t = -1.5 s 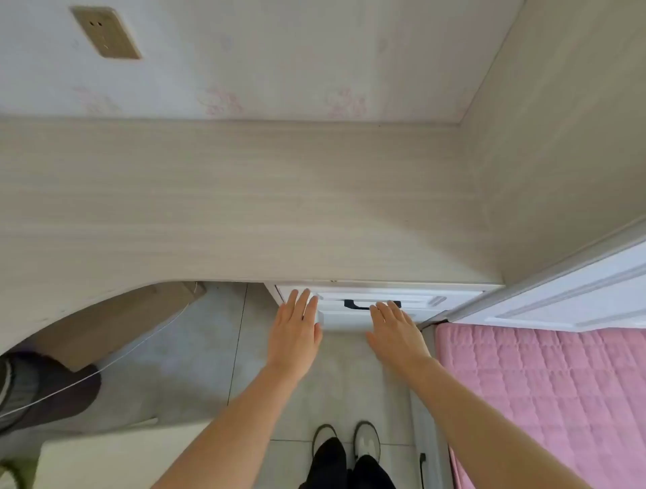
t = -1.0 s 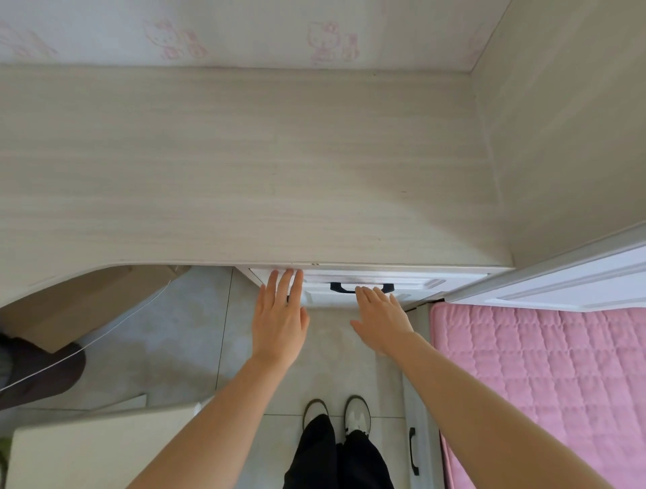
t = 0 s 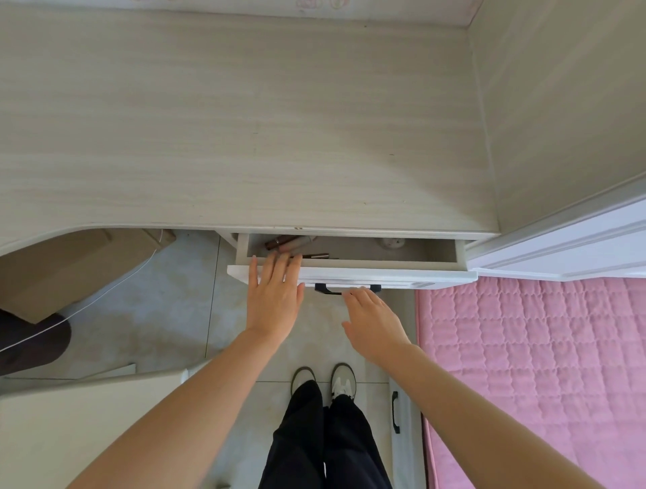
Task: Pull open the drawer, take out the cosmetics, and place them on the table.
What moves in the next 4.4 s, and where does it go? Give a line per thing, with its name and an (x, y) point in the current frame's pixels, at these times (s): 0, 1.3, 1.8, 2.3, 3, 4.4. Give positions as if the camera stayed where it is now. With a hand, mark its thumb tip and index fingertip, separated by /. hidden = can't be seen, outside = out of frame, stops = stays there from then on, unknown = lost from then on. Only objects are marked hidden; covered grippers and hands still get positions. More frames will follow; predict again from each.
white drawer with black handle: (351, 262) (351, 295) (349, 309) stops
round silver compact with ring: hidden (304, 353) (304, 353) (304, 353) (286, 245) (306, 277)
blue and rose-gold ornate compact: hidden (395, 327) (395, 327) (395, 327) (352, 255) (358, 274)
left hand: (297, 284)/(293, 256) (293, 365)/(294, 339) (291, 417)/(293, 387) (295, 359)/(294, 350) (288, 311)/(279, 265) (303, 306)/(296, 290)
right hand: (346, 320)/(345, 294) (411, 390)/(381, 347) (411, 429)/(389, 395) (384, 361)/(382, 343) (354, 280)/(369, 264) (361, 298)/(362, 279)

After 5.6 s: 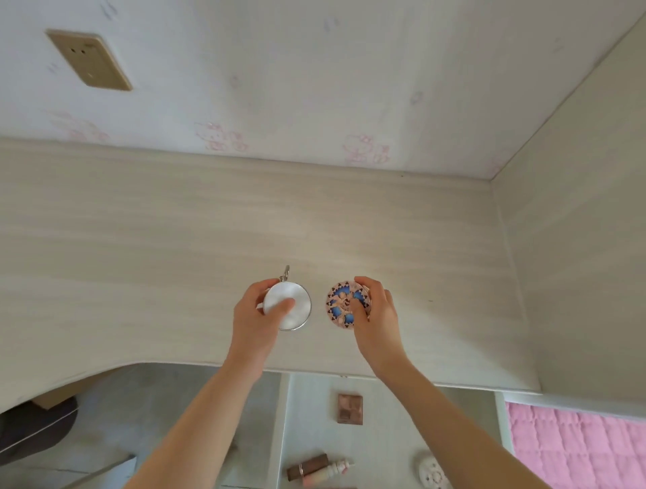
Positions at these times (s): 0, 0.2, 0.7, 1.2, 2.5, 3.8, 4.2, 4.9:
round silver compact with ring: (288, 305) (280, 274) (283, 251) stops
blue and rose-gold ornate compact: (348, 305) (335, 271) (327, 252) stops
square brown eyeshadow palette: (349, 408) (349, 408) (349, 408) (349, 408) (349, 408) (349, 406) (355, 411) (368, 469)
left hand: (292, 299)/(282, 281) (282, 270)/(275, 252) (284, 245)/(279, 230) (288, 245)/(282, 229) (301, 363)/(304, 344) (358, 411)/(343, 389) (362, 422)/(353, 401) (373, 470)/(369, 448)
right hand: (360, 298)/(355, 277) (346, 263)/(344, 245) (339, 243)/(338, 230) (340, 246)/(339, 231) (384, 382)/(379, 359) (429, 469)/(437, 450) (416, 480)/(434, 454) outside/(437, 462)

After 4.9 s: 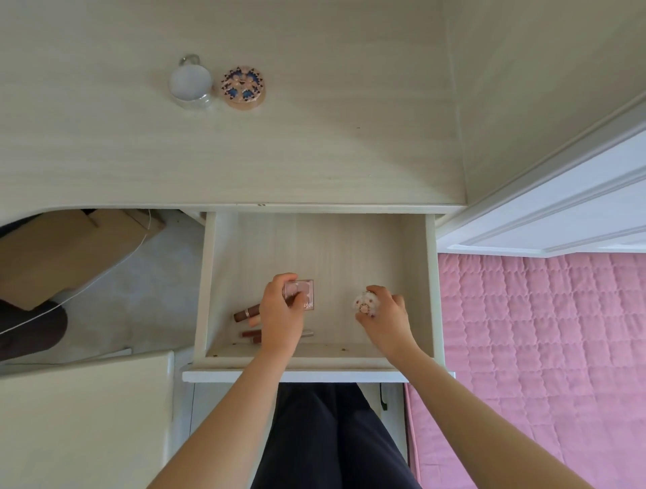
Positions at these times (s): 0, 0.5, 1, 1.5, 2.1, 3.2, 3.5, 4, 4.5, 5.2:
square brown eyeshadow palette: (299, 294) (278, 293) (217, 210) (194, 141) (192, 144) (195, 127) stops
white patterned round jar: (367, 303) (354, 284) (296, 195) (254, 140) (242, 134) (240, 121) stops
brown lipstick and peach tube: (248, 316) (248, 316) (248, 316) (248, 316) (248, 316) (248, 316) (248, 316) (248, 316) (248, 316) (268, 307)
pair of red-brown lip gloss tubes: (254, 336) (254, 336) (254, 336) (254, 336) (254, 336) (254, 336) (254, 336) (254, 336) (254, 336) (273, 334)
left hand: (302, 294)/(298, 276) (281, 291)/(267, 269) (218, 209)/(207, 188) (189, 134)/(187, 118) (189, 138)/(179, 126) (204, 146)/(199, 123) (204, 146)/(196, 118) (219, 225)/(224, 208) (260, 298)/(266, 282) (251, 308)/(257, 295)
right hand: (360, 312)/(368, 286) (345, 287)/(350, 258) (286, 194)/(291, 167) (245, 133)/(259, 106) (232, 128)/(244, 108) (231, 132)/(239, 95) (234, 137)/(245, 92) (275, 218)/(276, 184) (313, 311)/(312, 292) (288, 329)/(289, 320)

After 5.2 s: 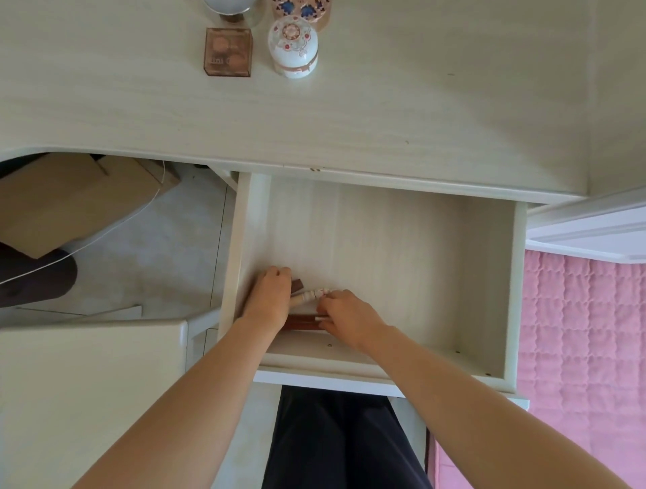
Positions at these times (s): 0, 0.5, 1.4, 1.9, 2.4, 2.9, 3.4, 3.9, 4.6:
brown lipstick and peach tube: (300, 292) (299, 292) (303, 293) (304, 285) (300, 275) (299, 283) (341, 286) (368, 177) (373, 61)
pair of red-brown lip gloss tubes: (304, 323) (304, 325) (311, 324) (311, 320) (312, 329) (358, 306) (427, 292) (455, 183) (414, 67)
left hand: (280, 290)/(287, 276) (286, 286)/(291, 276) (295, 300)/(293, 291) (298, 293)/(293, 289) (297, 285)/(290, 283) (302, 287)/(301, 292) (350, 293)/(352, 292) (375, 195)/(378, 207) (378, 72)/(373, 82)
right hand: (322, 319)/(322, 308) (322, 321)/(322, 312) (334, 325)/(334, 322) (328, 328)/(332, 322) (329, 330)/(329, 324) (373, 316)/(369, 312) (439, 321)/(428, 310) (457, 216)/(446, 205) (415, 88)/(408, 86)

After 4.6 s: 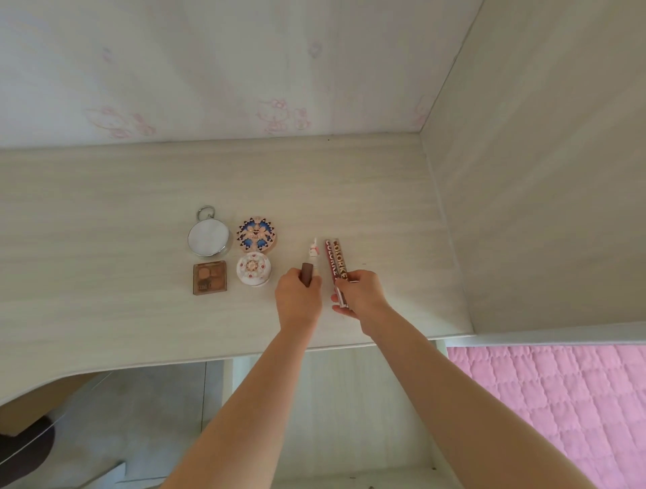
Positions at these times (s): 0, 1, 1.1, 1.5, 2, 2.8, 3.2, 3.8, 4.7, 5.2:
white drawer with black handle: (338, 418) (338, 418) (338, 418) (338, 418) (338, 418) (338, 418) (338, 418) (340, 421) (338, 382) (338, 375)
brown lipstick and peach tube: (310, 268) (309, 249) (309, 249) (308, 247) (308, 247) (307, 254) stops
pair of red-brown lip gloss tubes: (337, 269) (335, 255) (335, 254) (327, 256) stops
left hand: (315, 276)/(312, 284) (302, 246)/(293, 240) (300, 245)/(295, 243) (297, 242)/(293, 236) (302, 251)/(296, 249) (336, 448)/(332, 420) outside/(339, 485) outside (312, 425)/(320, 396) (297, 404)/(302, 386)
right hand: (341, 282)/(336, 281) (343, 254)/(341, 257) (345, 257)/(343, 259) (340, 257)/(339, 255) (345, 263)/(347, 256) (392, 439)/(386, 413) outside outside (383, 418)/(366, 393) (395, 393)/(379, 382)

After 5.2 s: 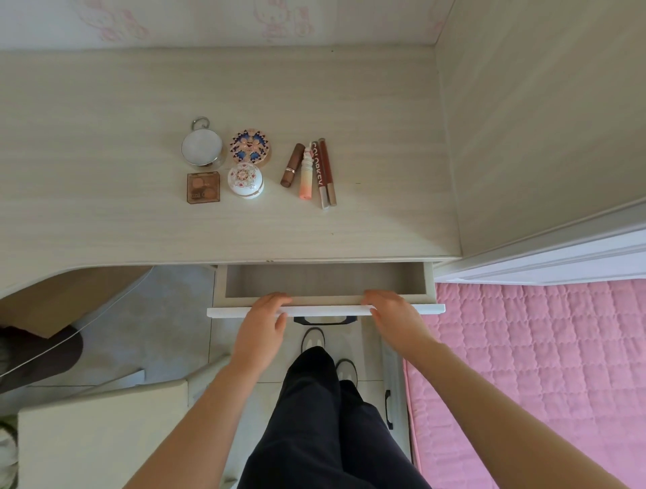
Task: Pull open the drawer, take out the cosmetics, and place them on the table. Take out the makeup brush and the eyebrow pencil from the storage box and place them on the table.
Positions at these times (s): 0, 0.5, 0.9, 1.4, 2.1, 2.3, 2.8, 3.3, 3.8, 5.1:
white drawer with black handle: (325, 290) (326, 290) (326, 290) (323, 278) (322, 270) (323, 269) (326, 266) (326, 266) (326, 266) hidden
left hand: (283, 309)/(289, 295) (259, 310)/(263, 318) (256, 304)/(254, 303) (256, 276)/(257, 276) (248, 265)/(254, 265) (248, 264)/(254, 266) (304, 281)/(308, 279) (371, 319)/(381, 308) (398, 451)/(426, 445) outside
right hand: (377, 307)/(363, 297) (395, 312)/(392, 321) (388, 304)/(391, 303) (383, 276)/(386, 275) (389, 274)/(381, 269) (394, 273)/(385, 263) (398, 303)/(396, 295) (417, 370)/(425, 352) outside outside

